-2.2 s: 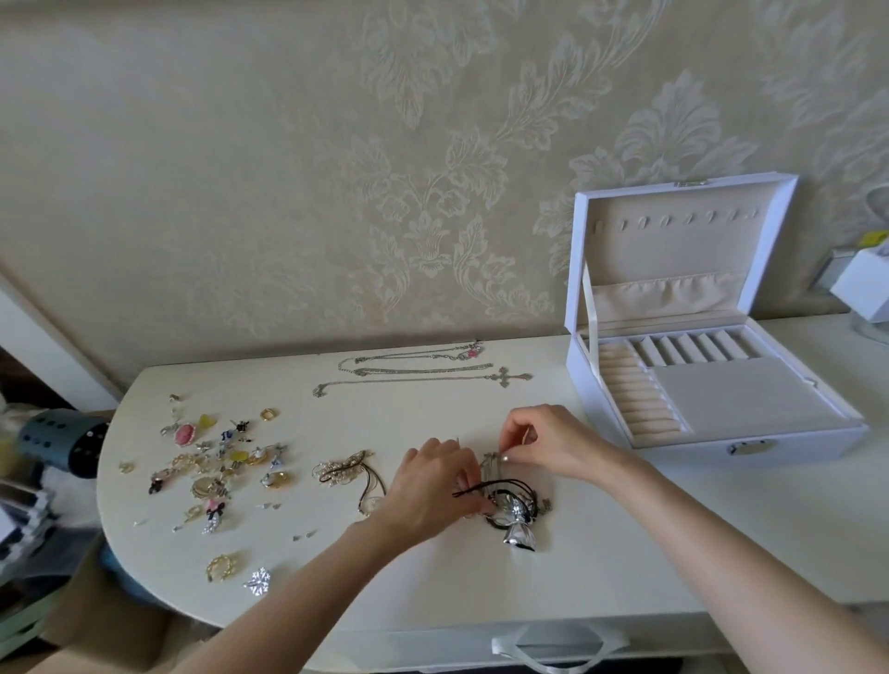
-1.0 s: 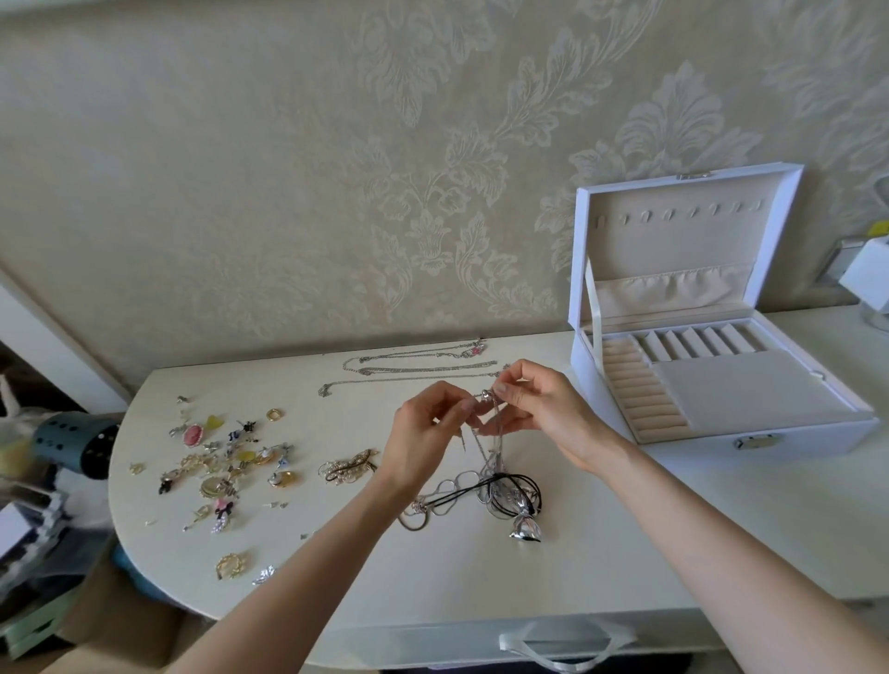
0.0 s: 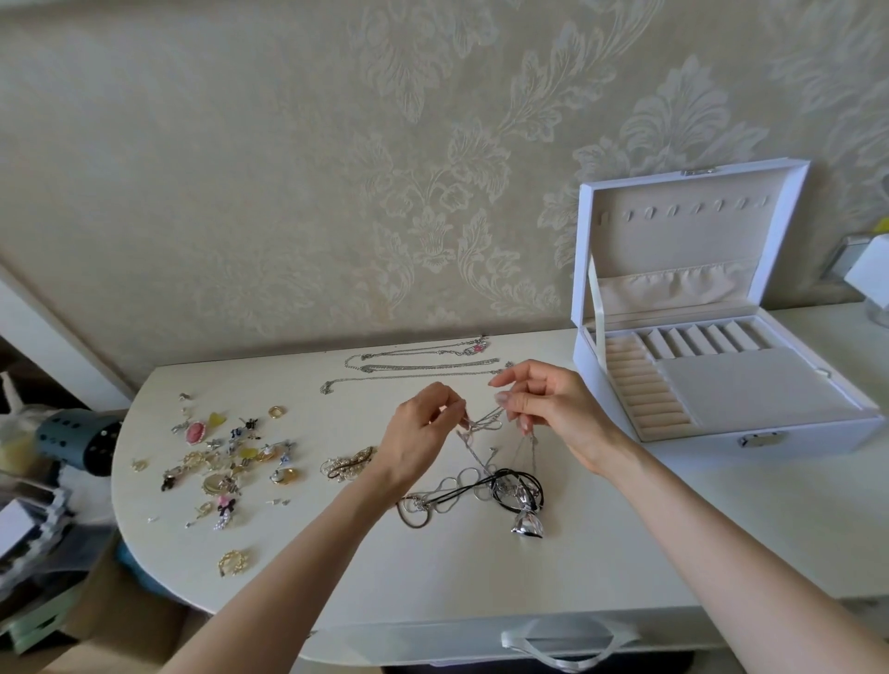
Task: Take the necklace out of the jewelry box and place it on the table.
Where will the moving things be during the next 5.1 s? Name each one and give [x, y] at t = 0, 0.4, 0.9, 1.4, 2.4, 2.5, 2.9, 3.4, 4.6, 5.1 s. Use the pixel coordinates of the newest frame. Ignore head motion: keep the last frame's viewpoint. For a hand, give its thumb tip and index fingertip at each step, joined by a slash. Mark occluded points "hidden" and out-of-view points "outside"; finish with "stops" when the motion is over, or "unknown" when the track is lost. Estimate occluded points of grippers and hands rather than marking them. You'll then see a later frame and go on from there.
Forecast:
thin silver chain necklace: [485, 424] [474, 422] [479, 396] [491, 411] [486, 424] [483, 424] [467, 426] [469, 390] [461, 415] [458, 408]
left hand: [462, 400]/[466, 425] [461, 389]/[464, 411] [474, 393]/[484, 418] [480, 389]/[499, 407] [467, 422]/[474, 431] [467, 421]/[474, 430] [473, 375]/[486, 387] [442, 341]/[459, 345] [462, 388]/[458, 396] [454, 365]/[451, 389]
right hand: [497, 402]/[494, 391] [489, 381]/[477, 414] [503, 359]/[515, 370] [506, 386]/[519, 396] [509, 423]/[494, 419] [506, 430]/[484, 430] [482, 466]/[475, 466] [502, 431]/[496, 424] [462, 416]/[471, 407] [472, 407]/[474, 401]

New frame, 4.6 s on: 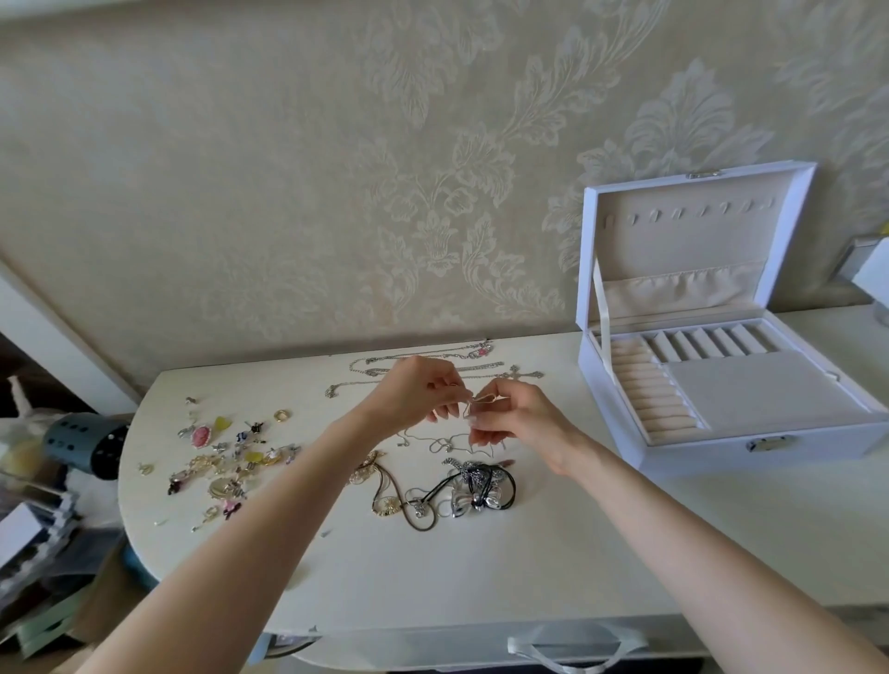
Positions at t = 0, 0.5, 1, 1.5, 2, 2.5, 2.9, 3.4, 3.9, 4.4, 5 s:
thin silver chain necklace: [465, 420] [462, 412] [464, 410] [443, 403] [432, 404] stops
black cord necklace with silver pendant: [483, 488] [483, 488] [483, 488] [483, 488] [483, 488] [483, 488] [483, 488] [494, 498] [494, 494] [475, 468] [439, 466]
left hand: [467, 392]/[463, 400] [458, 369]/[456, 393] [449, 380]/[446, 392] [377, 368]/[375, 384] [348, 384]/[345, 407] [347, 383]/[336, 409] [387, 402]/[367, 399] [426, 477]/[410, 465] [448, 505]/[456, 477] [473, 439]/[469, 454] [422, 419]/[425, 439]
right hand: [467, 421]/[475, 411] [477, 411]/[478, 405] [481, 407]/[483, 406] [493, 421]/[494, 420] [523, 397]/[514, 401] [529, 392]/[518, 392] [485, 446]/[481, 446] [496, 492]/[488, 481] [494, 497]/[504, 495] [474, 434]/[477, 452] [482, 468]/[477, 462]

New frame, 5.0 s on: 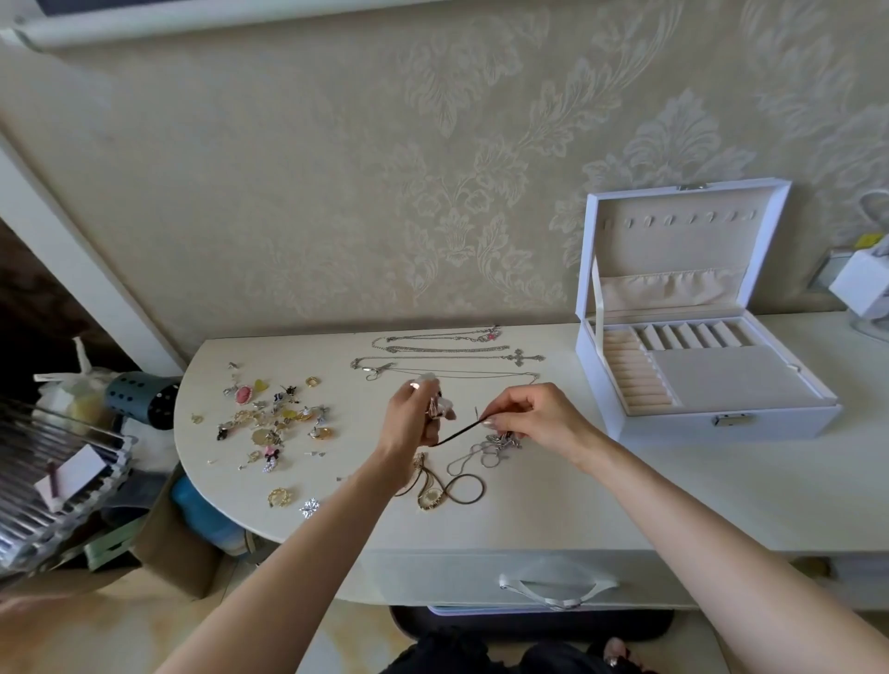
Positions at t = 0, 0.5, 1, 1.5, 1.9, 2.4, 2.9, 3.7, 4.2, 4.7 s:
black cord necklace with silver pendant: [450, 424] [455, 427] [450, 379] [453, 380] [467, 396] [454, 380] [441, 389] stops
left hand: [438, 384]/[439, 399] [485, 425]/[480, 446] [443, 358]/[446, 380] [480, 403]/[471, 419] [428, 389]/[443, 395] [383, 361]/[389, 369] [371, 383]/[359, 388] [362, 375]/[327, 384] [501, 458]/[491, 434] [496, 455]/[490, 451]
right hand: [486, 426]/[482, 420] [495, 441]/[483, 425] [491, 459]/[488, 449] [480, 396]/[484, 406] [507, 403]/[503, 409] [548, 384]/[547, 391] [534, 386]/[536, 391] [537, 393]/[529, 388] [513, 454]/[501, 448] [508, 462]/[513, 458]

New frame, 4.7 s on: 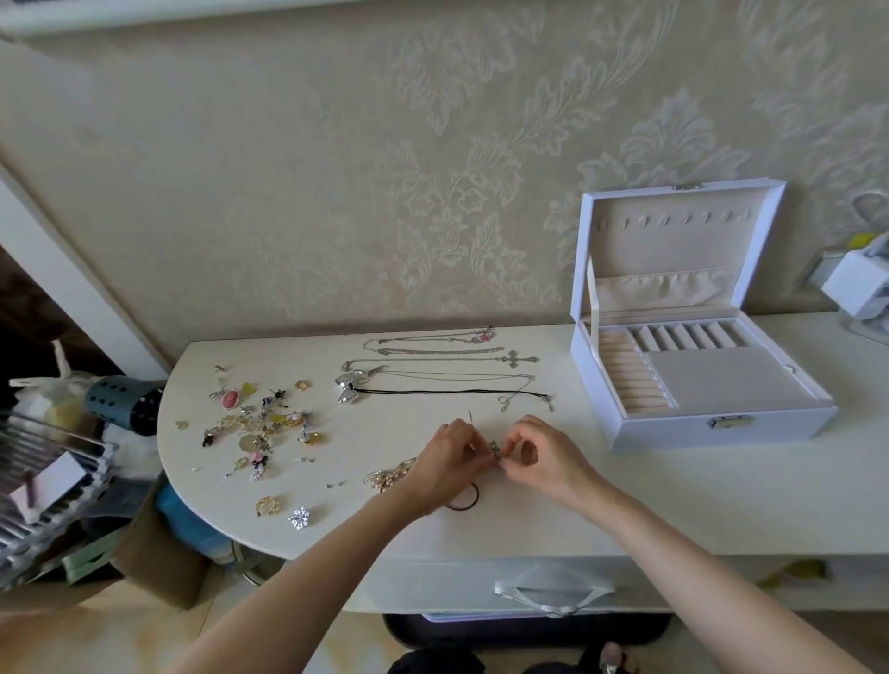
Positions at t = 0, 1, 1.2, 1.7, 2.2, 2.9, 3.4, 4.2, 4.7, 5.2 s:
long silver chain necklace: [496, 452] [496, 410] [492, 422] [495, 431] stops
left hand: [490, 459]/[484, 456] [475, 426]/[479, 409] [487, 431]/[488, 408] [485, 420]/[490, 416] [480, 411]/[481, 413] [489, 432]/[491, 419] [502, 437]/[504, 438] [486, 424]/[502, 428] [476, 408]/[482, 413] [496, 420]/[494, 412]
right hand: [503, 467]/[508, 463] [513, 417]/[498, 381] [512, 426]/[487, 379] [511, 409]/[498, 386] [494, 432]/[490, 423] [495, 409]/[495, 415] [498, 407]/[500, 403] [501, 443]/[505, 417] [498, 421]/[500, 418] [498, 407]/[494, 425]

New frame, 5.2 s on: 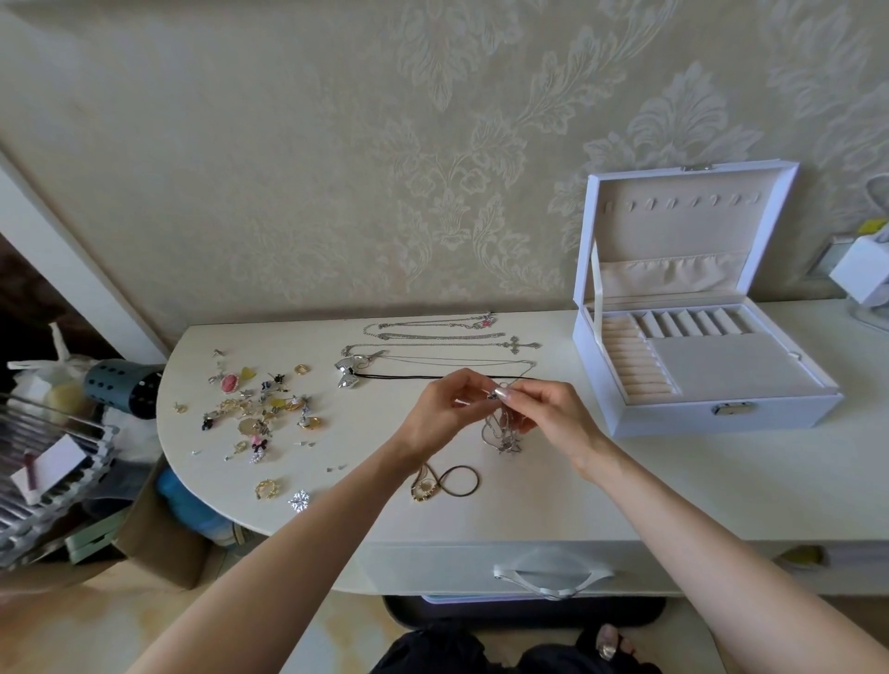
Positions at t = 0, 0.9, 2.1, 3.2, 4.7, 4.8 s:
long silver chain necklace: [500, 421] [493, 427] [494, 431] [465, 410] [458, 393] [456, 392]
left hand: [498, 405]/[495, 397] [492, 393]/[481, 398] [487, 374]/[478, 398] [432, 351]/[432, 377] [369, 359]/[374, 374] [369, 376]/[371, 387]
right hand: [499, 392]/[495, 410] [494, 402]/[498, 402] [494, 390]/[492, 383] [517, 400]/[518, 409] [535, 376]/[541, 392] [533, 381]/[536, 388]

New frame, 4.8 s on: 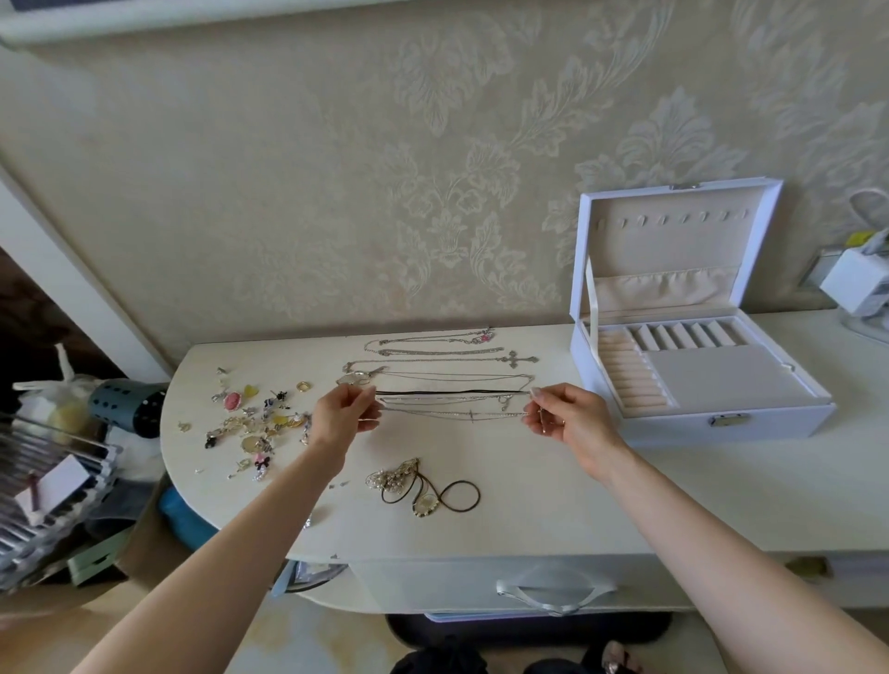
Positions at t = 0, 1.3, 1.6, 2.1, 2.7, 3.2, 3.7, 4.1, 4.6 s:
brown cord necklace with gold pendant: [433, 495] [433, 495] [423, 496] [444, 485] [536, 464] stops
pale gold beaded jewelry piece: [392, 477] [392, 477] [401, 474] [409, 469] [450, 474] [448, 470] [449, 465] [460, 462] [451, 460]
left hand: [370, 392]/[372, 403] [394, 410]/[380, 407] [406, 482]/[395, 460] [413, 463]/[406, 465] [445, 459]/[448, 467] [442, 480]/[450, 460] [460, 482]/[459, 450] [456, 472]/[459, 456] [457, 460]/[447, 469]
right hand: [531, 396]/[534, 402] [511, 420]/[507, 415] [433, 503]/[427, 476] [458, 492]/[464, 483] [460, 472]/[432, 445] [455, 477]/[458, 468] [454, 468]/[459, 468] [473, 456]/[477, 453] [455, 476]/[448, 447]

